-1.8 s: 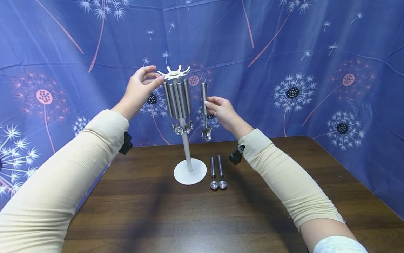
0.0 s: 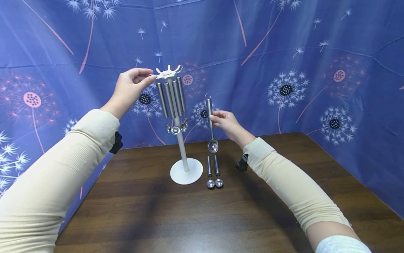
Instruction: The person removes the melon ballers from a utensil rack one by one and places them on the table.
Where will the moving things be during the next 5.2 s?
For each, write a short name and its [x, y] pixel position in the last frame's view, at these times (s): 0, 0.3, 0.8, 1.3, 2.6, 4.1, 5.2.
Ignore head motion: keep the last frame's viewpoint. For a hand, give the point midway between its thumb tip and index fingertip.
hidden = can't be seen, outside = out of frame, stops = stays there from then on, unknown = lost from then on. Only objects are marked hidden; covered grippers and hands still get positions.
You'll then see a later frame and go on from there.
large steel melon baller: [211, 124] [213, 126] [218, 131] [221, 135] [225, 156] [226, 167] [226, 168]
right hand: [214, 115] [217, 117] [221, 121] [225, 126] [229, 146] [229, 160] [230, 161]

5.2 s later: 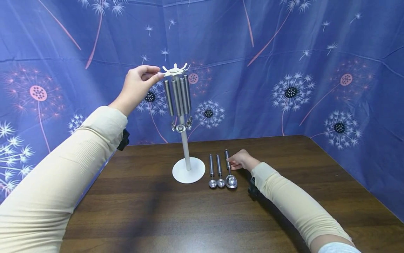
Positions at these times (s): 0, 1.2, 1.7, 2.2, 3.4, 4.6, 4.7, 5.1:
small oval steel melon baller: [188, 100] [188, 100] [188, 100] [188, 100] [189, 100] [201, 96] [204, 98] [213, 103]
right hand: [233, 161] [231, 141] [224, 126] [217, 116] [193, 95] [206, 91] [208, 93] [217, 99]

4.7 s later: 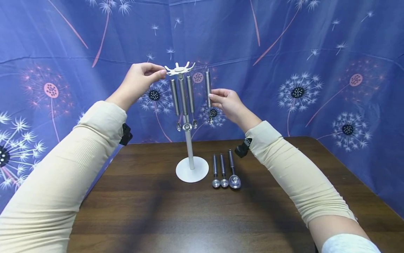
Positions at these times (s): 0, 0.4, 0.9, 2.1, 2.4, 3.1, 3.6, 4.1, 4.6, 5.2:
small oval steel melon baller: [209, 98] [217, 103] [220, 107] [231, 120] [234, 124] [241, 134] [243, 146] [243, 159] [242, 165] [242, 168]
right hand: [213, 92] [222, 98] [224, 104] [235, 116] [237, 120] [244, 131] [247, 142] [246, 156] [245, 163] [246, 165]

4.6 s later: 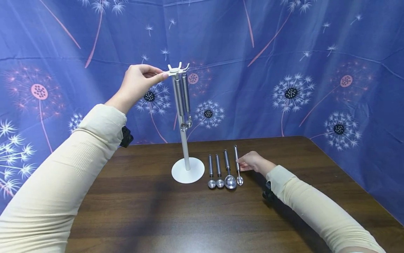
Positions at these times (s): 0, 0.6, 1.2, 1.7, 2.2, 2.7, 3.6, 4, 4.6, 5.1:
right hand: [241, 163] [241, 166] [241, 167] [242, 166] [243, 153] [238, 135] [213, 114] [207, 109] [195, 95] [191, 92]

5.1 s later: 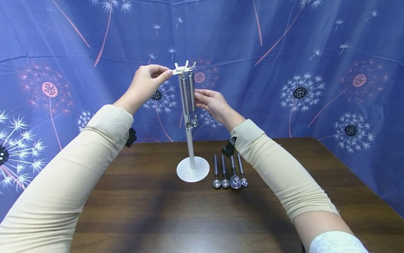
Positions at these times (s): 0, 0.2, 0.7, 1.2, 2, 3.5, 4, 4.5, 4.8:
small steel melon baller: [194, 96] [195, 95] [197, 93] [200, 92] [206, 92] [234, 115] [240, 124] [246, 135] [248, 141]
right hand: [197, 91] [197, 92] [200, 89] [202, 87] [209, 87] [238, 110] [245, 120] [250, 131] [251, 137]

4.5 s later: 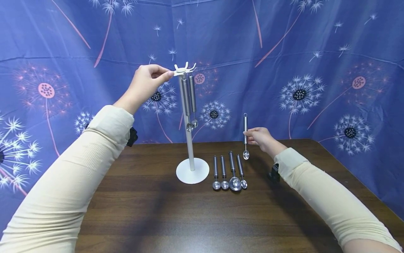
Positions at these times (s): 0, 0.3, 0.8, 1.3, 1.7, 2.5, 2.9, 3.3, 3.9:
small steel melon baller: [246, 136] [247, 142] [248, 156] [248, 167] [247, 169] stops
right hand: [250, 132] [251, 138] [252, 152] [252, 164] [251, 166] [252, 167] [252, 166] [253, 161] [244, 148]

